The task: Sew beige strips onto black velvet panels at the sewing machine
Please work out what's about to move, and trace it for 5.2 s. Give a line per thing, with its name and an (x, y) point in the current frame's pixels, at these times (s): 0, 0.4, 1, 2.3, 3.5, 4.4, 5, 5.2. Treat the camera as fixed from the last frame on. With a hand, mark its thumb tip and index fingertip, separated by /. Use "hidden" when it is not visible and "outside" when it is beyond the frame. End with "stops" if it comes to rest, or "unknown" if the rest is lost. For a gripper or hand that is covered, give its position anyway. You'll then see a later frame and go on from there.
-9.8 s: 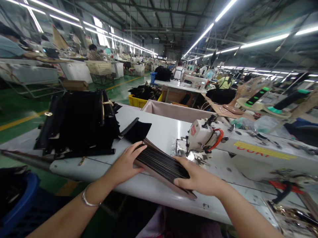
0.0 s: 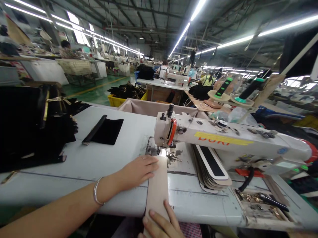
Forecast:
beige strip with black centre: (158, 192) (158, 182) (158, 182) (158, 185) (165, 185) (164, 186) (164, 179) (164, 179)
black velvet panel: (105, 131) (105, 131) (105, 131) (118, 167) (144, 186) (143, 187) (145, 172) (145, 174)
left hand: (153, 175)/(161, 167) (153, 169)/(160, 160) (153, 167)/(160, 158) (132, 135)/(135, 136) (156, 151)/(159, 151) (156, 163)/(160, 158) (151, 204)/(160, 195) (146, 202)/(159, 203)
right hand: (143, 233)/(140, 232) (145, 214)/(142, 211) (143, 214)/(142, 209) (162, 167)/(156, 159) (164, 166)/(160, 155) (165, 168)/(160, 158) (167, 193)/(160, 182) (168, 201)/(160, 191)

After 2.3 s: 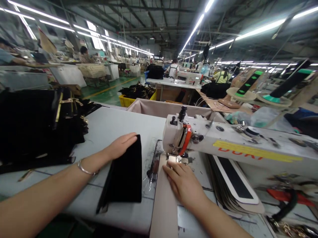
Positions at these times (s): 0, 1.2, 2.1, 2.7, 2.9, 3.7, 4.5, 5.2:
beige strip with black centre: (165, 200) (174, 201) (173, 202) (173, 194) (173, 194) (173, 185) (173, 166) (170, 159)
black velvet panel: (123, 173) (150, 199) (148, 200) (151, 183) (152, 184) (152, 176) (156, 154) (157, 143)
left hand: (139, 140)/(142, 139) (165, 158)/(168, 158) (165, 172)/(168, 166) (158, 226)/(169, 215) (152, 223)/(167, 228) (155, 211)/(165, 214) (159, 181)/(167, 181) (164, 164)/(169, 163)
right hand: (171, 178)/(164, 168) (173, 177)/(169, 163) (175, 179)/(169, 167) (176, 213)/(168, 198) (178, 225)/(169, 211) (176, 215)/(167, 204) (174, 188)/(168, 177) (173, 177)/(169, 166)

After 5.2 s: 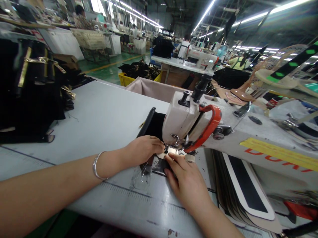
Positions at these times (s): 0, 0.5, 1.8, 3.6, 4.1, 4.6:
beige strip with black centre: (168, 149) (168, 148) (167, 146) hidden (68, 148) (139, 90)
black velvet panel: (154, 129) (153, 126) (153, 125) hidden (70, 190) (128, 78)
left hand: (159, 154)/(166, 153) (158, 148)/(165, 150) (157, 144)/(164, 147) unknown
right hand: (169, 170)/(165, 157) (169, 167)/(165, 155) (167, 168)/(165, 155) (169, 170)/(166, 161) (170, 169)/(165, 162) (170, 176)/(164, 172)

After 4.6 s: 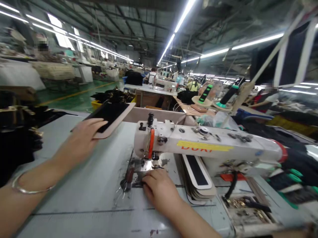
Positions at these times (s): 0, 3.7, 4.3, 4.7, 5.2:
beige strip with black centre: (197, 171) (139, 190) (139, 205) (140, 205) (147, 202)
black velvet panel: hidden hidden (95, 194) (104, 211) (122, 206)
right hand: (148, 185)/(144, 183) (141, 190)/(135, 179) (148, 182)/(139, 174) (148, 183)/(140, 173) (149, 180)/(144, 168)

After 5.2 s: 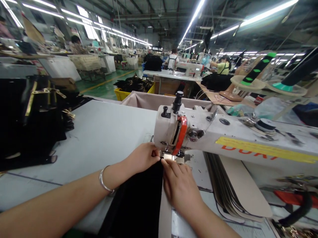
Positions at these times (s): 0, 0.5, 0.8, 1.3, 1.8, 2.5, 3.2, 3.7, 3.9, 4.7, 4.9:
beige strip with black centre: (166, 202) (167, 200) (168, 198) (167, 202) (168, 201) (166, 197) (166, 183) (166, 163) (166, 159) (165, 155) (164, 155)
black velvet panel: (138, 198) (140, 197) (141, 196) (141, 198) (141, 197) (141, 188) (146, 166) (148, 151) (148, 146) (148, 138) (148, 137)
left hand: (158, 158)/(159, 161) (159, 155)/(161, 157) (160, 155)/(162, 156) (159, 159)/(161, 158) (157, 171)/(163, 163) (149, 190)/(164, 182) (148, 205)/(163, 204) (152, 179)/(163, 179) (154, 172)/(163, 174) (159, 155)/(162, 160) (159, 155)/(161, 160)

